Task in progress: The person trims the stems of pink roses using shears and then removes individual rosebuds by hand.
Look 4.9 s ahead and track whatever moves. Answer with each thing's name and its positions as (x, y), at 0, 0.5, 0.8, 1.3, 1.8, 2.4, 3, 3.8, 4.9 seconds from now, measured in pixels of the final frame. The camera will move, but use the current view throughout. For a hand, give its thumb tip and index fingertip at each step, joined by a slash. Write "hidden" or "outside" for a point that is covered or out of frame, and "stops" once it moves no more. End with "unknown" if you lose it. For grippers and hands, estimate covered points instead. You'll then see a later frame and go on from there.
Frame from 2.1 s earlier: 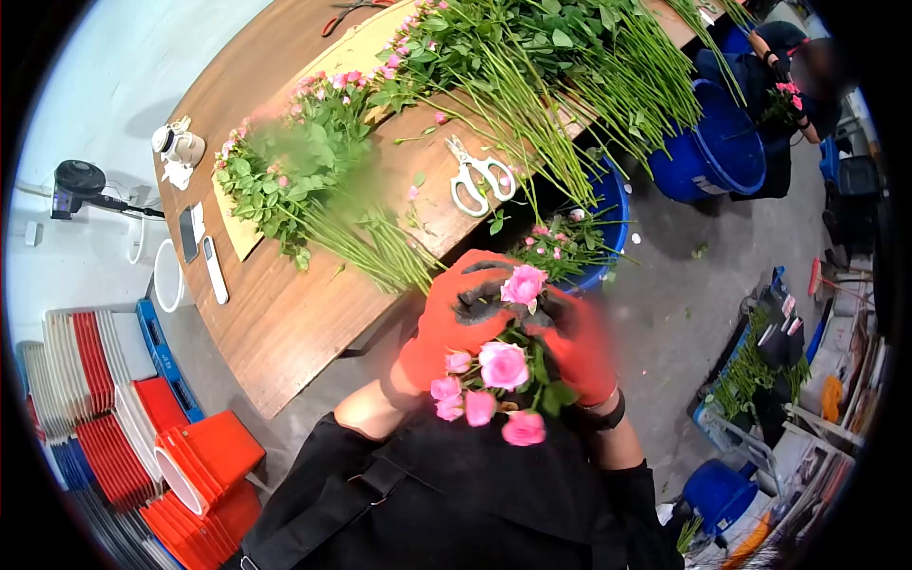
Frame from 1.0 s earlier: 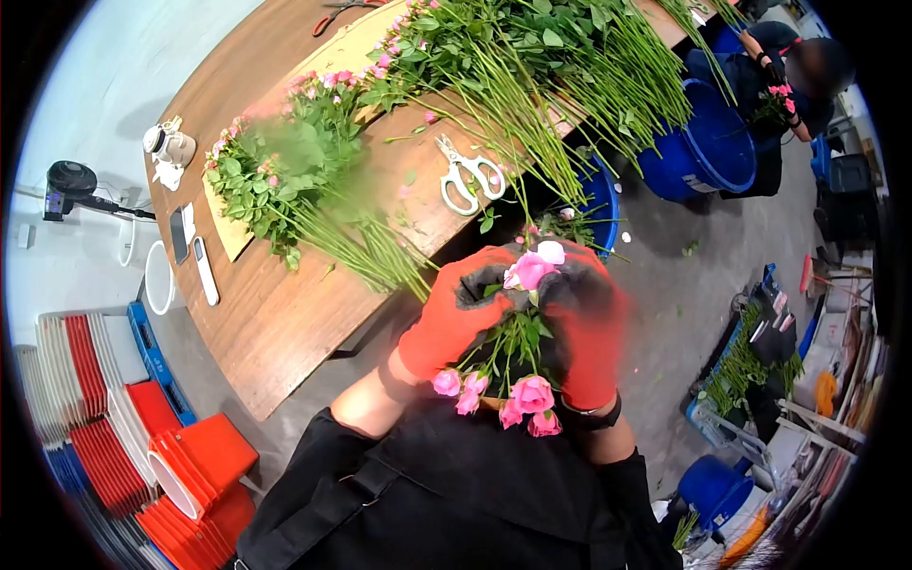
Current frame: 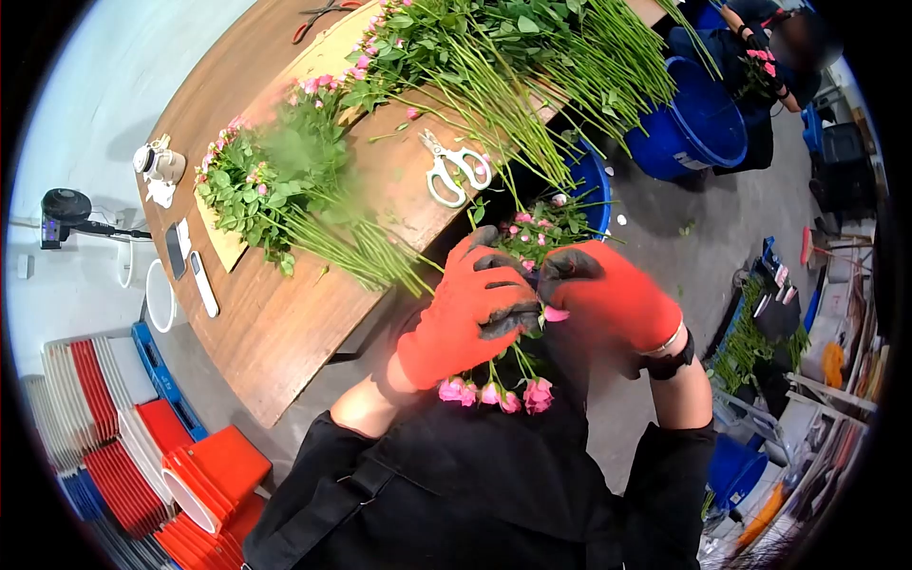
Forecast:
spray of pink roses: (510, 359) (510, 350) (503, 333) (489, 337) (519, 323) (527, 330) (516, 333) (514, 324) (526, 349)
left hand: (522, 324)/(535, 310) (511, 309)/(528, 289) (495, 286)/(501, 267) (481, 247)/(487, 254) (510, 282)/(517, 234) (520, 288)/(529, 258) (510, 287)/(506, 250) (510, 299)/(514, 261) (521, 326)/(542, 297)
right hand: (555, 306)/(545, 287) (563, 281)/(554, 256) (553, 289)/(543, 246) (511, 341)/(493, 305) (526, 326)/(523, 284) (527, 317)/(536, 268) (525, 318)/(525, 276) (553, 274)/(562, 233) (574, 295)/(561, 266)

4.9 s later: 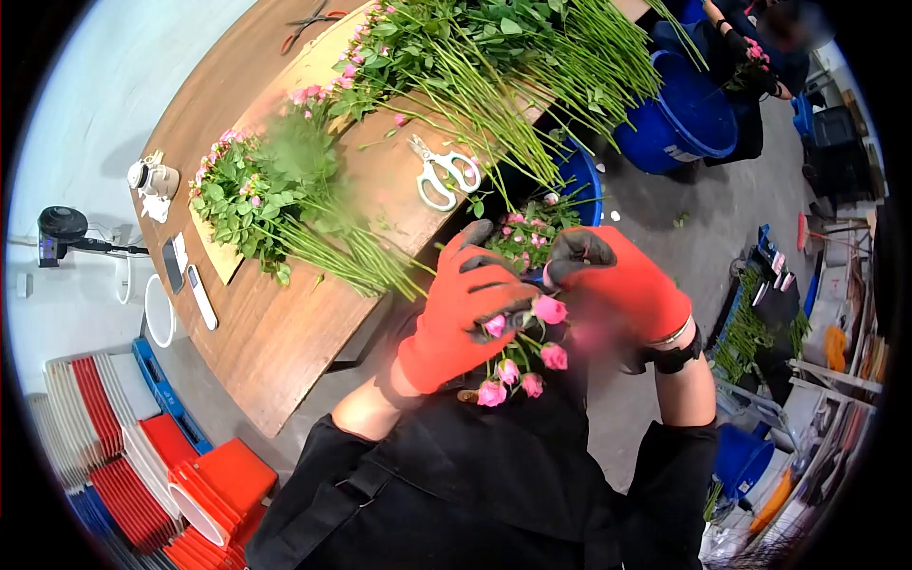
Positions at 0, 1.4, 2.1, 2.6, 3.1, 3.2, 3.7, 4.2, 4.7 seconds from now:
spray of pink roses: (519, 346) (487, 306) (492, 303) (498, 300) (514, 335) (518, 342) (495, 310) (489, 311) (505, 331)
left hand: (512, 324)/(532, 295) (496, 279)/(501, 240) (487, 277)/(493, 242) (490, 282)/(491, 245) (511, 314)/(529, 279) (511, 323)/(534, 290) (490, 291)/(501, 254) (490, 283)/(503, 249) (505, 308)/(521, 279)
right hand: (564, 291)/(550, 263) (509, 279)/(515, 228) (538, 251)/(529, 216) (528, 265)/(533, 233) (552, 295)/(547, 241) (561, 292)/(558, 259) (534, 285)/(534, 240) (545, 245)/(542, 214) (550, 284)/(544, 245)

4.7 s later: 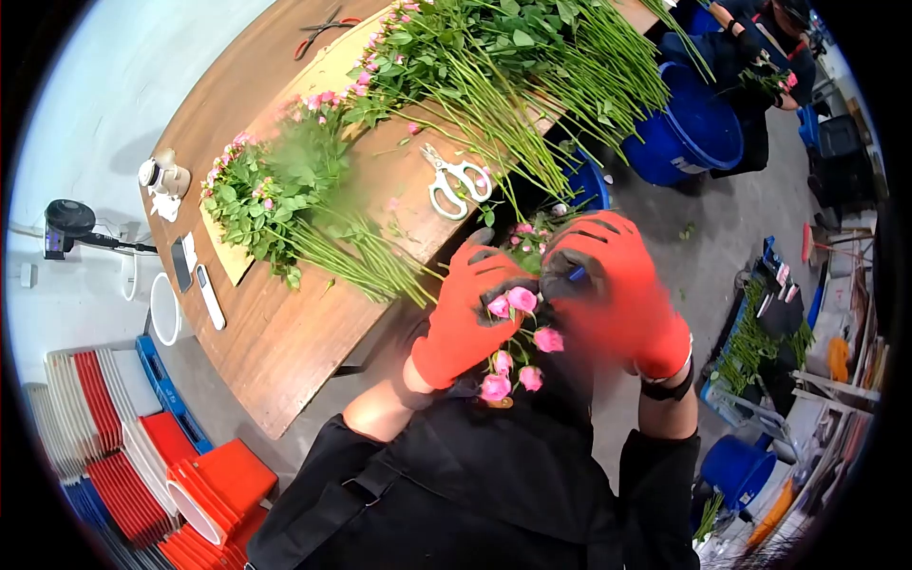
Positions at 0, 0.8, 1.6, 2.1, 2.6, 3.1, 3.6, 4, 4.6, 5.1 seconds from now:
spray of pink roses: (516, 336) (488, 305) (504, 308) (504, 302) (505, 321) (520, 347) (504, 306) (507, 314) (500, 304) (486, 280)
left hand: (516, 314)/(532, 286) (481, 277)/(493, 246) (507, 295)/(514, 252) (499, 293)/(507, 252) (512, 309)/(517, 278) (522, 331)/(532, 305) (505, 299)/(503, 262) (507, 300)/(513, 270) (494, 278)/(502, 251) (498, 265)/(498, 229)
right hand: (560, 292)/(556, 254) (556, 269)/(554, 233) (511, 297)/(520, 244) (521, 293)/(535, 254) (544, 291)/(537, 245) (561, 294)/(543, 269) (517, 293)/(535, 257) (545, 283)/(531, 236) (552, 264)/(548, 236) (521, 307)/(534, 254)

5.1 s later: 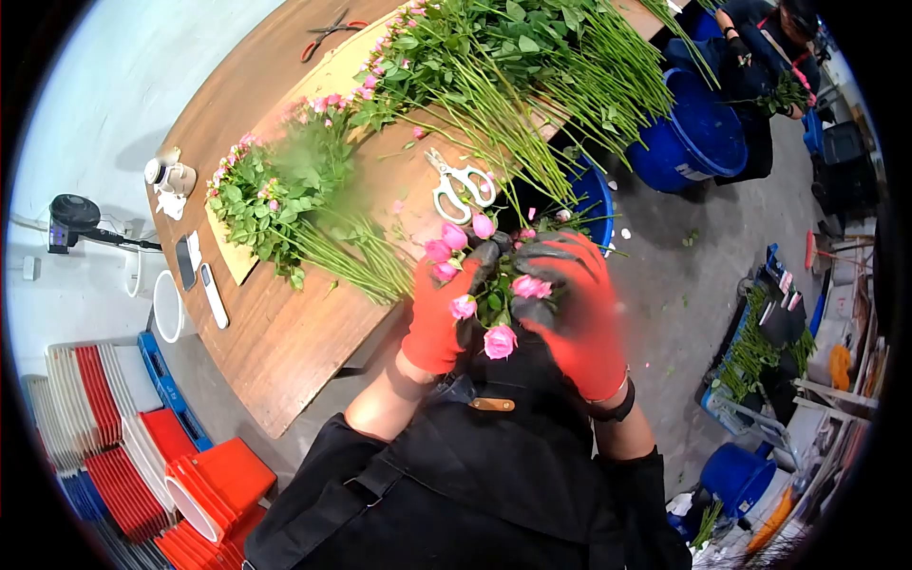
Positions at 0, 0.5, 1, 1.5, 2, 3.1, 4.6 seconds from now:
spray of pink roses: (487, 285) (517, 348) (513, 330) (518, 326) (517, 344) (518, 324) (529, 322)
left hand: (499, 271)/(500, 235) (516, 284)/(533, 264) (508, 290)/(507, 259) (501, 291)/(514, 263) (526, 313)/(539, 292) (506, 278)/(520, 266) (522, 286)/(526, 259)
right hand: (521, 312)/(535, 260) (541, 291)/(537, 251) (537, 290)/(538, 253) (563, 261)/(569, 226) (557, 297)/(563, 271) (546, 272)/(546, 240) (548, 284)/(569, 247)

